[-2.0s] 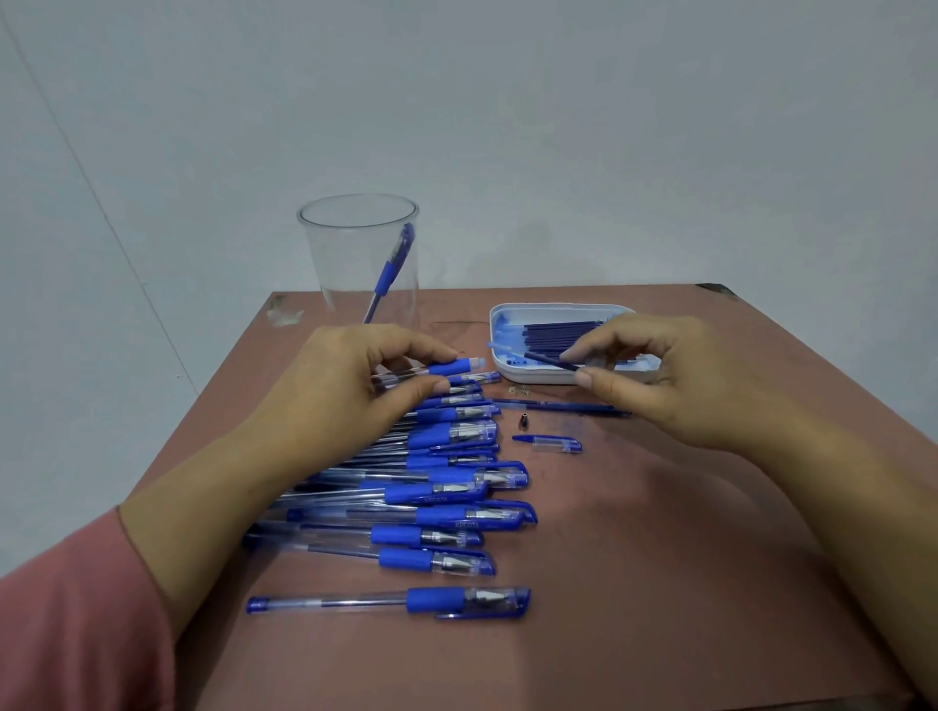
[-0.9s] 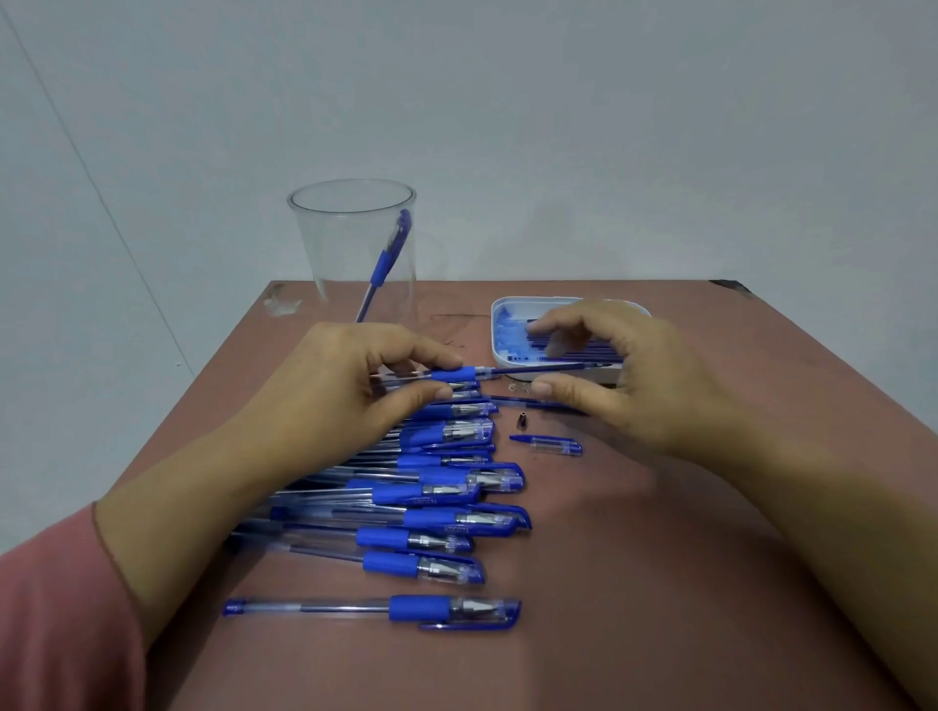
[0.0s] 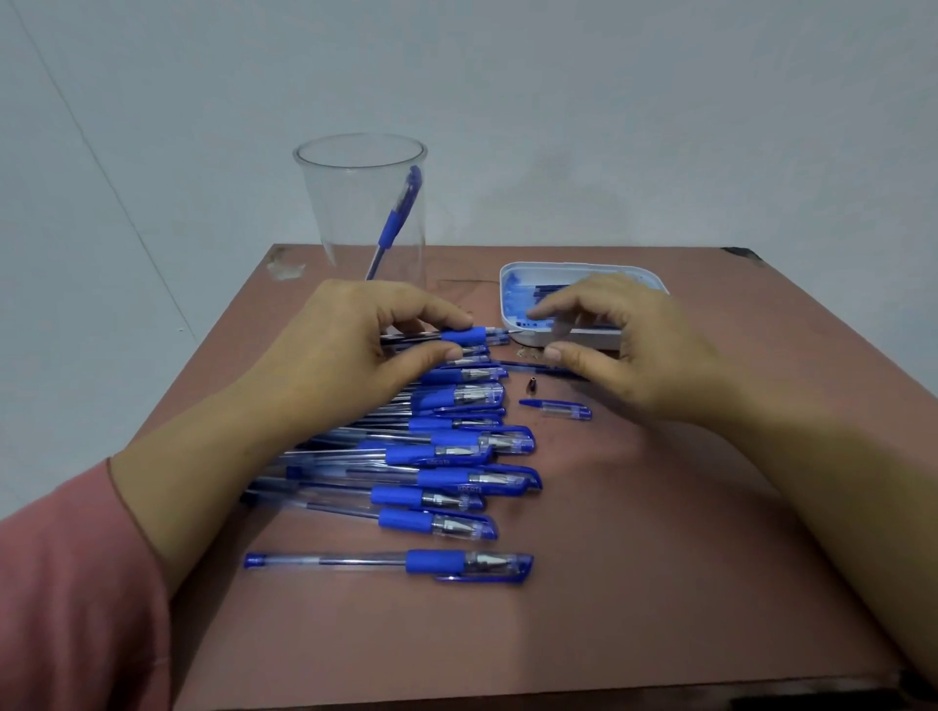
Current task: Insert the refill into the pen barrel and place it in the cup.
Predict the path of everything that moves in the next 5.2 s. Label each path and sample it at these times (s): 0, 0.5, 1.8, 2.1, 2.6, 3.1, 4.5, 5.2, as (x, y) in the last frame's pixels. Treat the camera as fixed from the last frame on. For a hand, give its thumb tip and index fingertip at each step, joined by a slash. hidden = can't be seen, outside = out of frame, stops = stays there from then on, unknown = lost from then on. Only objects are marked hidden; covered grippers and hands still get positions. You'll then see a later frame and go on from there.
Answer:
blue gel pen with clear barrel: (418, 340) (421, 341) (429, 345) (426, 345) (431, 344) (433, 347) (437, 353) (480, 333)
small metal pen tip: (531, 386) (539, 366) (516, 337) (514, 337) (514, 337) (516, 340) hidden hidden
clear pen cap with blue clip: (560, 409) (560, 409) (560, 409) (560, 409) (560, 409) (560, 409) (526, 352) hidden
left hand: (466, 352)/(484, 323) (464, 356)/(484, 327) (474, 356)/(496, 325) (475, 355)/(496, 325) (474, 357)/(495, 327) (474, 356)/(499, 325) (473, 365)/(491, 339) (482, 408)/(463, 296)
right hand: (543, 347)/(523, 315) (538, 368)/(526, 364) (518, 337)/(513, 326) (518, 337)/(513, 328) (517, 350)/(515, 312) (518, 344)/(514, 330) (528, 359)/(523, 336) (557, 328)/(549, 313)

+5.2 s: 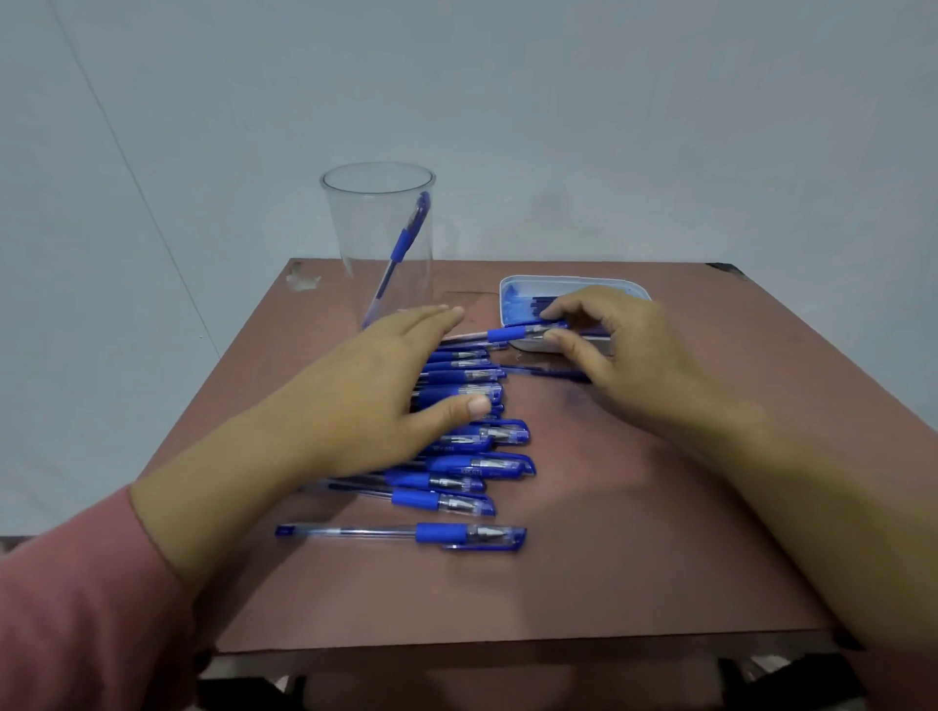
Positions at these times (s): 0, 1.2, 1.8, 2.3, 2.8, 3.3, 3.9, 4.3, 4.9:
blue gel pen with clear barrel: (481, 337) (379, 264) stops
blue gel pen with clear barrel: hidden hidden (429, 391) (467, 338) (459, 341) (459, 347) (434, 350) stops
clear pen cap with blue clip: hidden hidden hidden (541, 333) (532, 339) (533, 342) (549, 412) stops
left hand: (482, 398)/(466, 304) (470, 440)/(440, 352) (472, 435)/(440, 351) (489, 388)/(478, 298) (497, 349)/(509, 330) (490, 348)/(510, 329) (483, 366)/(498, 337) (486, 370)/(503, 337) (485, 364)/(495, 335)
right hand: (549, 333)/(542, 319) (444, 183)/(417, 147) (480, 406)/(473, 385) (538, 337)/(536, 329) (530, 343)/(531, 333) (537, 337)/(530, 332) (544, 410)/(548, 406) (509, 349)/(507, 361) (514, 346)/(506, 324)

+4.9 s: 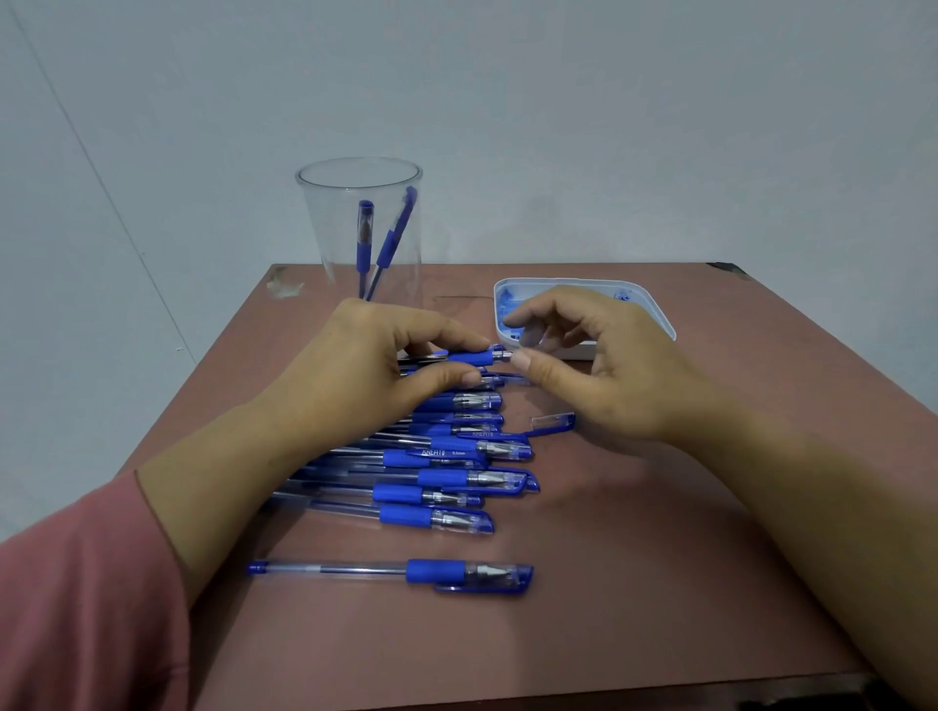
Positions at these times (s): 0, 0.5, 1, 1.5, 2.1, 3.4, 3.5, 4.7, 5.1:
blue gel pen with clear barrel: (425, 359) (425, 358) (426, 360) (426, 357) (420, 353) (423, 358) (423, 358) (410, 342) (409, 344)
small metal pen tip: (506, 356) (503, 355) (504, 362) (511, 356) (536, 381) (527, 398) stops
blue ink refill: hidden hidden hidden hidden hidden (519, 356) (539, 354) (538, 364) (538, 364)
left hand: (480, 375)/(491, 341) (479, 370)/(493, 336) (479, 375)/(496, 339) (481, 372)/(494, 338) (466, 369)/(484, 337) (478, 377)/(495, 345) (475, 376)/(490, 342) (459, 356)/(470, 327) (458, 357)/(469, 328)
right hand: (512, 354)/(503, 330) (503, 350)/(503, 360) (502, 369)/(504, 366) (501, 357)/(498, 351) (541, 375)/(520, 380) (532, 361)/(516, 353) (525, 363)/(512, 345) (591, 336)/(576, 326) (575, 337)/(559, 318)

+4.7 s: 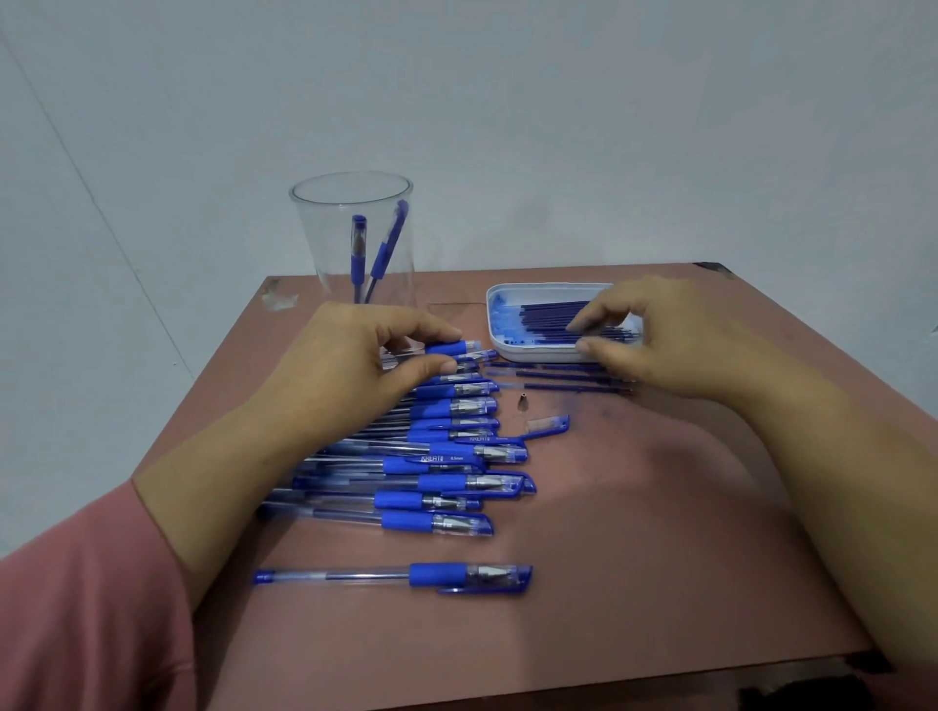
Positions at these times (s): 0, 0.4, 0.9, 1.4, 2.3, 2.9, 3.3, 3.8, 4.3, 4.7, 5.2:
small metal pen tip: (522, 402) (522, 402) (522, 402) (522, 402) (522, 402) (522, 402) (522, 402) (522, 402) (528, 357) (506, 350) (494, 355)
blue ink refill: hidden hidden (568, 333) (564, 344) (538, 360) (550, 347) (523, 346) (441, 354) hidden hidden hidden
right hand: (582, 340)/(568, 330) (567, 341)/(551, 322) (559, 335)/(557, 329) (559, 361)/(554, 345) (539, 379)/(535, 364) (541, 360)/(541, 344) (542, 357)/(540, 337) (528, 385)/(516, 362) (531, 364)/(525, 356) (510, 360)/(509, 346) (496, 361)/(485, 343)

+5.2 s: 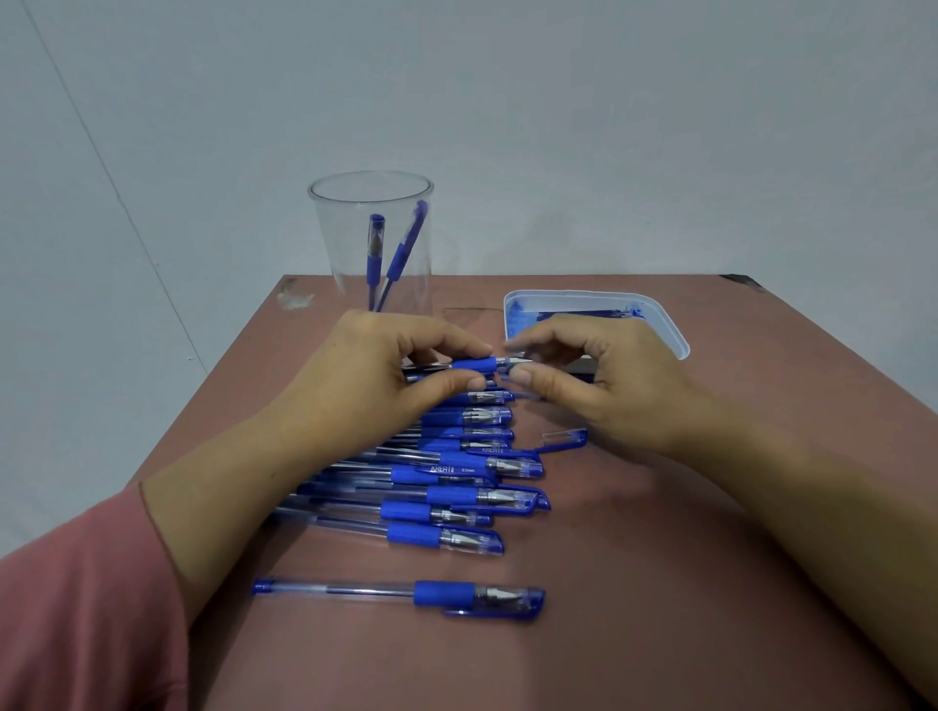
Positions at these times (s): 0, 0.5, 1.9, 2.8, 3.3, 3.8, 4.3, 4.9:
blue gel pen with clear barrel: (431, 367) (432, 366) (433, 366) (430, 370) (433, 370) (437, 371) (439, 370) (463, 347)
clear pen cap with blue clip: (561, 440) (561, 440) (561, 440) (561, 377) (532, 366) (518, 368) (518, 370) hidden
left hand: (482, 379)/(497, 350) (481, 379)/(497, 352) (481, 376)/(501, 345) (474, 377)/(480, 357) (476, 376)/(480, 357) (481, 380)/(484, 356) (481, 375)/(485, 351) (515, 429)/(486, 287)
right hand: (513, 370)/(502, 350) (514, 376)/(502, 349) (509, 366)/(510, 368) (565, 389)/(564, 385) (552, 359)/(529, 362) (540, 362)/(514, 363) (524, 372)/(509, 359) (531, 343)/(524, 338)

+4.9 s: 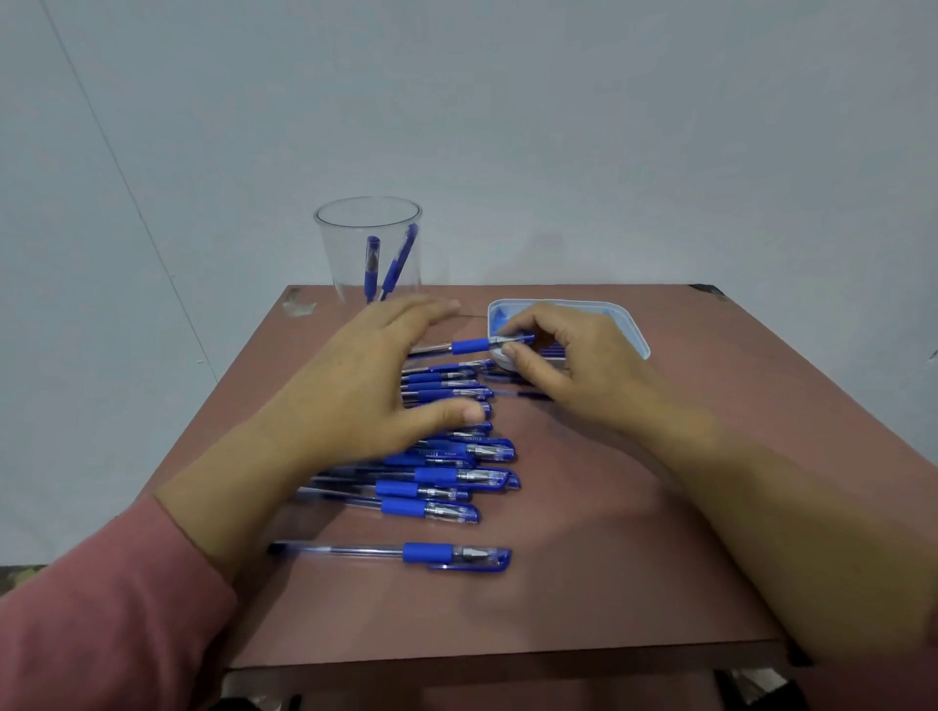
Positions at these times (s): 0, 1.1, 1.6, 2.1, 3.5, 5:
blue gel pen with clear barrel: (447, 349) (471, 249) (395, 228) (382, 282) stops
blue gel pen with clear barrel: hidden hidden hidden hidden (447, 367) (430, 390)
clear pen cap with blue clip: hidden hidden hidden hidden (517, 362) (539, 431)
left hand: (486, 415)/(466, 298) (481, 517)/(482, 398) (484, 522)/(464, 381) (483, 531)/(460, 383) (495, 372)/(496, 348) (475, 399)/(491, 367)
right hand: (505, 346)/(498, 341) (540, 258)/(531, 248) (450, 183)/(420, 168) (495, 366)/(480, 359) (514, 366)/(509, 351) (488, 382)/(491, 393)

